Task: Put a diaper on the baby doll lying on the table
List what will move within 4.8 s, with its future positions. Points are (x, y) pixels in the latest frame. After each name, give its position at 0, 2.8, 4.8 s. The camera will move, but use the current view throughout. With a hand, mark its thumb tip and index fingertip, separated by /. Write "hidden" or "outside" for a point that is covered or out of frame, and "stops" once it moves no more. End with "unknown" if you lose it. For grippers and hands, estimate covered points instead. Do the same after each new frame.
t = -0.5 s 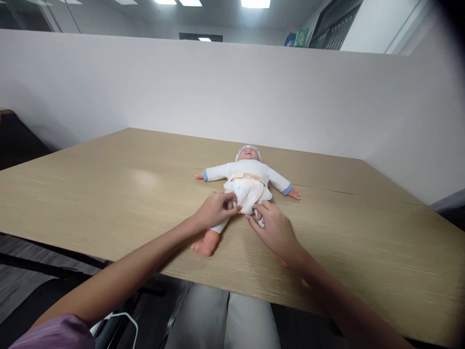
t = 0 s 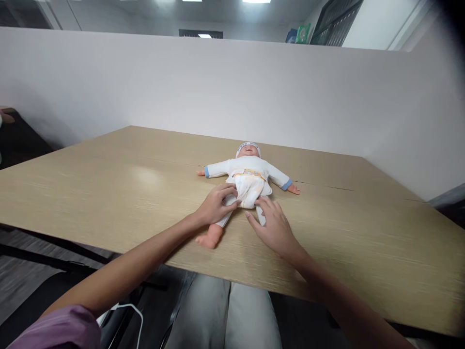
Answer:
baby doll in white outfit: (248, 177) outside outside
white diaper with orange trim: (248, 189) hidden outside
left hand: (241, 202)/(238, 202) outside outside
right hand: (250, 213)/(251, 207) outside unknown

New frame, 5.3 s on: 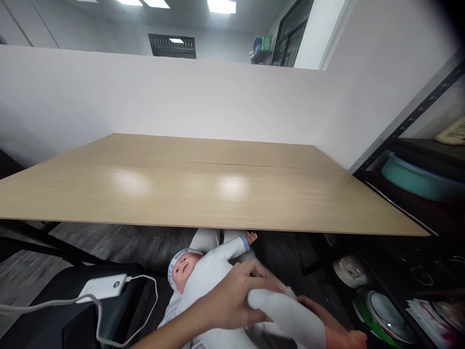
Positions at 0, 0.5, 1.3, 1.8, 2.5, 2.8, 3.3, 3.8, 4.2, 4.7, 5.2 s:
baby doll in white outfit: (218, 286) (215, 299) (212, 303) (212, 308) (239, 234) (238, 230) (231, 191) (227, 168) (227, 163) (225, 157) (225, 157)
white diaper with orange trim: (249, 272) (237, 241) (237, 241) (237, 241) (237, 241) (237, 241) (237, 241) (237, 241) (237, 241) (237, 241) (238, 259)
left hand: (275, 328)/(285, 295) outside/(290, 325) outside/(286, 329) (173, 322)/(166, 297) (208, 217)/(204, 203) (202, 213)/(195, 206) (207, 180)/(199, 178) (207, 161)/(200, 155) (202, 160)/(199, 154) (216, 171)/(220, 170) (235, 264)/(233, 269)

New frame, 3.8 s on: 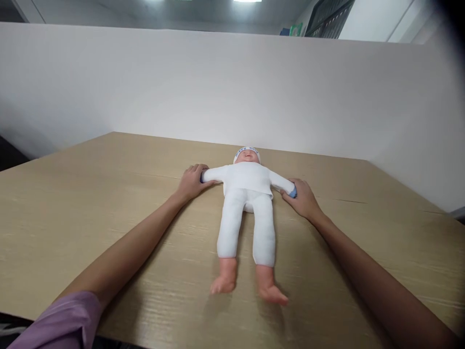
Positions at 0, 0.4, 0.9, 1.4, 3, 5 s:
baby doll in white outfit: (247, 194) (246, 186) (249, 190) (249, 190) (249, 190) (250, 180)
left hand: (217, 182)/(208, 171) (210, 178)/(207, 168) (235, 251)/(243, 237) outside unknown
right hand: (282, 192)/(285, 183) (282, 188)/(284, 180) (295, 242)/(298, 218) outside outside/(222, 308) unknown

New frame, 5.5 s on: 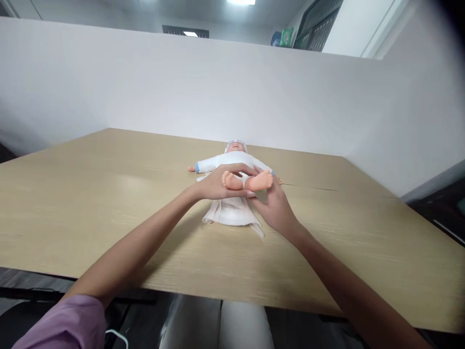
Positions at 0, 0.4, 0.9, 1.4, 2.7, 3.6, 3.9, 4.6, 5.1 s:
baby doll in white outfit: (237, 165) (236, 174) (235, 174) (236, 174) (234, 184) stops
white diaper with orange trim: (232, 210) (232, 210) (232, 210) (233, 209) (235, 187) (236, 198) (236, 198) (238, 194) (233, 193)
left hand: (253, 195)/(258, 178) (209, 220)/(220, 205) (203, 217)/(223, 209) (223, 225)/(223, 207) (228, 167)/(228, 176) (259, 191)/(253, 180) (259, 192)/(253, 179) (243, 181)/(245, 168) (207, 189)/(201, 187)
right hand: (248, 192)/(251, 171) (266, 219)/(250, 215) (267, 211)/(251, 210) (248, 224)/(242, 206) (246, 172)/(244, 176) (264, 197)/(272, 201) (266, 182)/(272, 191) (251, 195)/(247, 179) (252, 185)/(245, 176)

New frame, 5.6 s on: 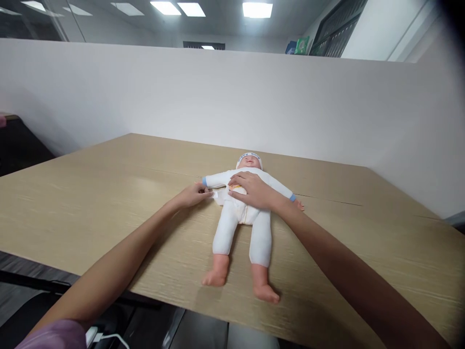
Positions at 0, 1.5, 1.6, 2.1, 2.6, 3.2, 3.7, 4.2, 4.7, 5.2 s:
left hand: (216, 193)/(204, 198) (237, 174)/(235, 184) (234, 177)/(232, 178) (231, 182)/(226, 179) (243, 225)/(237, 224) (245, 223)/(235, 222) (242, 222)/(236, 222) (243, 222)/(236, 221) (242, 221)/(234, 223) (241, 220)/(239, 219)
right hand: (230, 192)/(228, 188) (237, 182)/(242, 189) (239, 181)/(243, 189) (248, 181)/(247, 180) (256, 229)/(256, 230) (252, 229)/(253, 227) stops

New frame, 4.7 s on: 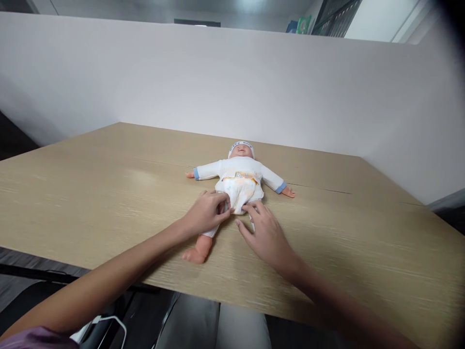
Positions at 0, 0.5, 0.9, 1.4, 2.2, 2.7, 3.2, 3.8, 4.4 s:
left hand: (233, 210)/(225, 211) (231, 209)/(229, 207) (231, 208)/(228, 208) (231, 205)/(219, 198) (233, 198)/(234, 197) (230, 193)/(228, 198) (227, 194)/(226, 197) (218, 197)/(220, 192) (216, 174)/(209, 167)
right hand: (241, 220)/(240, 213) (239, 218)/(242, 213) (241, 214)/(245, 211) (247, 210)/(252, 205) (246, 204)/(249, 207) (251, 203)/(254, 208) (250, 204)/(254, 205) (265, 216)/(258, 208) (264, 185)/(270, 172)

